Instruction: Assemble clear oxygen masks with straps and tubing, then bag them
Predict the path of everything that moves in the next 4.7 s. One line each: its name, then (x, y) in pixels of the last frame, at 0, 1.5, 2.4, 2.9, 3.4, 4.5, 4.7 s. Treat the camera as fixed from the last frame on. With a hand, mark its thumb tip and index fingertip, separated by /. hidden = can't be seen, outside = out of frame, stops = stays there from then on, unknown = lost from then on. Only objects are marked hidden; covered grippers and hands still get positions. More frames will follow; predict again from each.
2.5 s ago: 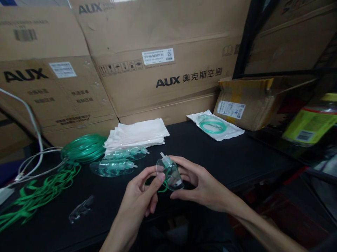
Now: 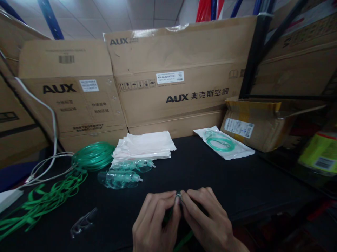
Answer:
clear oxygen mask with green strap: (176, 203) (193, 176) (201, 169) (199, 169) (201, 170) (258, 168) (234, 183)
coil of green tubing: hidden hidden hidden (100, 153) (79, 121) (193, 185) (193, 185)
left hand: (171, 201)/(181, 205) (157, 192)/(167, 185) (97, 141)/(93, 138) (104, 148)/(100, 146) (91, 115)/(85, 114) (164, 185)/(168, 179) (160, 186)/(165, 183)
right hand: (189, 204)/(177, 197) (193, 170)/(190, 162) (204, 160)/(195, 157) (203, 160)/(193, 158) (205, 159)/(196, 159) (238, 174)/(231, 167) (225, 194)/(219, 186)

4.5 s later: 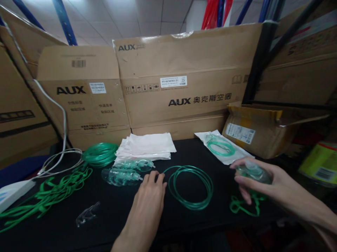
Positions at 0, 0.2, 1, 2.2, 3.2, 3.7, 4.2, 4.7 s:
clear oxygen mask with green strap: (253, 175) (229, 188) (214, 197) (212, 211) (202, 197) (199, 191) (201, 172) (194, 190)
coil of green tubing: (190, 187) (190, 187) (186, 196) (179, 193) (170, 197) (166, 199) (175, 204) (174, 204)
left hand: (163, 185)/(167, 179) (159, 186)/(164, 183) (172, 217)/(178, 221) (185, 222)/(184, 211) (182, 213)/(190, 197) (171, 192)/(190, 183) (174, 180)/(178, 180) (173, 177)/(179, 181)
right hand: (233, 179)/(228, 172) (220, 198)/(215, 190) (207, 211)/(198, 193) (210, 228)/(196, 205) (190, 208)/(188, 198) (191, 197)/(185, 191) (187, 176)/(189, 170) (182, 204)/(181, 193)

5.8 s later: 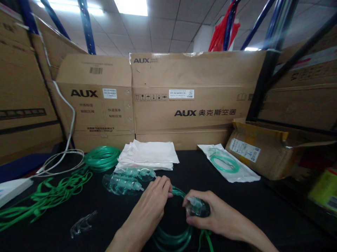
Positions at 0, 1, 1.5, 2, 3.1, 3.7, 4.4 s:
clear oxygen mask with green strap: (198, 206) (196, 196) (197, 196) (193, 199) (193, 192) (196, 180) (194, 181)
coil of green tubing: (173, 220) (173, 227) (173, 228) (174, 231) (169, 223) (174, 217) (180, 226)
left hand: (161, 194)/(171, 193) (175, 191)/(179, 189) (179, 194)/(182, 191) (177, 193)/(183, 197) (173, 200)/(178, 182) (169, 194)/(170, 192) (175, 200)/(168, 196)
right hand: (187, 224)/(185, 211) (188, 187)/(190, 196) (185, 193)/(188, 203) (184, 197)/(189, 208) (187, 199)/(185, 199) (185, 188)/(189, 173) (188, 186)/(189, 175)

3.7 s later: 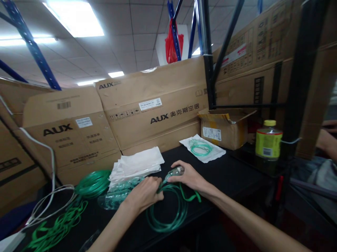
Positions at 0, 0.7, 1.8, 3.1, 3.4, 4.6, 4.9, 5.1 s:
clear oxygen mask with green strap: (175, 172) (173, 174) (171, 162) (192, 158) (191, 161) (203, 191) (202, 197) (192, 204)
coil of green tubing: (167, 208) (171, 213) (171, 189) (190, 186) (195, 193) outside outside outside
white and clear packaging pouch: hidden hidden hidden hidden (145, 158) (177, 180) stops
left hand: (159, 192)/(160, 191) (166, 195)/(160, 194) (162, 176)/(165, 181) (172, 169)/(172, 167) (165, 162)/(162, 157) (187, 211)/(187, 205) (177, 203)/(181, 206) (175, 198)/(179, 200)
right hand: (167, 182)/(170, 169) (167, 179)/(170, 170) (175, 175)/(172, 170) (188, 163)/(186, 162) (186, 171)/(189, 170) (205, 213)/(204, 206) (205, 222)/(203, 213) (197, 234)/(191, 214)

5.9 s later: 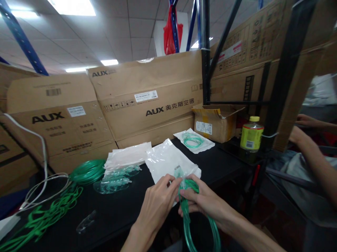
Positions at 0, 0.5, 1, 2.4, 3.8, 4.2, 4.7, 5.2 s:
clear oxygen mask with green strap: (180, 176) (176, 166) (181, 165) (172, 163) (169, 154) (169, 154) (174, 149) (170, 146)
coil of green tubing: (200, 220) (184, 202) (180, 183) (175, 182) (173, 167) (173, 167) (178, 158) (176, 152)
white and clear packaging pouch: (171, 165) (176, 168) (179, 168) (173, 172) (176, 167) (176, 167) (181, 158) (178, 153)
left hand: (175, 186)/(182, 181) (179, 190)/(183, 192) (174, 176)/(176, 176) (161, 190)/(168, 186) (158, 175)/(153, 173) (169, 166)/(170, 170) (171, 159)/(169, 159) (173, 153)/(170, 152)
right hand: (177, 189)/(180, 181) (174, 172)/(175, 169) (181, 177)/(179, 176) (181, 183)/(179, 179) (185, 184)/(182, 179) (186, 188)/(182, 177) (195, 151)/(192, 153) (195, 142)/(197, 138)

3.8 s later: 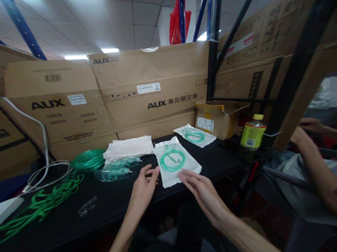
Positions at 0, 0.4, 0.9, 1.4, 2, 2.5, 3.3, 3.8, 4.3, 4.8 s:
clear oxygen mask with green strap: (170, 148) (170, 148) (175, 144) (171, 141) hidden hidden hidden hidden hidden hidden
coil of green tubing: (172, 160) (172, 160) (179, 152) (177, 146) (184, 141) stops
white and clear packaging pouch: (175, 161) (175, 161) (182, 152) (179, 147) (184, 141) stops
clear oxygen mask without strap: hidden hidden hidden hidden hidden hidden hidden (131, 159) (146, 163) (152, 172)
left hand: (159, 167)/(153, 165) (169, 159)/(170, 163) (171, 153)/(169, 152) (174, 147)/(171, 147) (177, 149)/(174, 146) (148, 179)/(153, 181) (127, 170)/(125, 157) (124, 173)/(124, 158) (95, 181)/(97, 172) (99, 205)/(97, 195)
right hand: (185, 177)/(183, 172) (186, 180)/(182, 169) (197, 146)/(193, 148) (197, 138)/(199, 133) (185, 151)/(180, 145) (143, 167)/(141, 171) (130, 163)/(129, 160) (130, 158)/(131, 155) (147, 160)/(147, 159) (152, 169)/(151, 168)

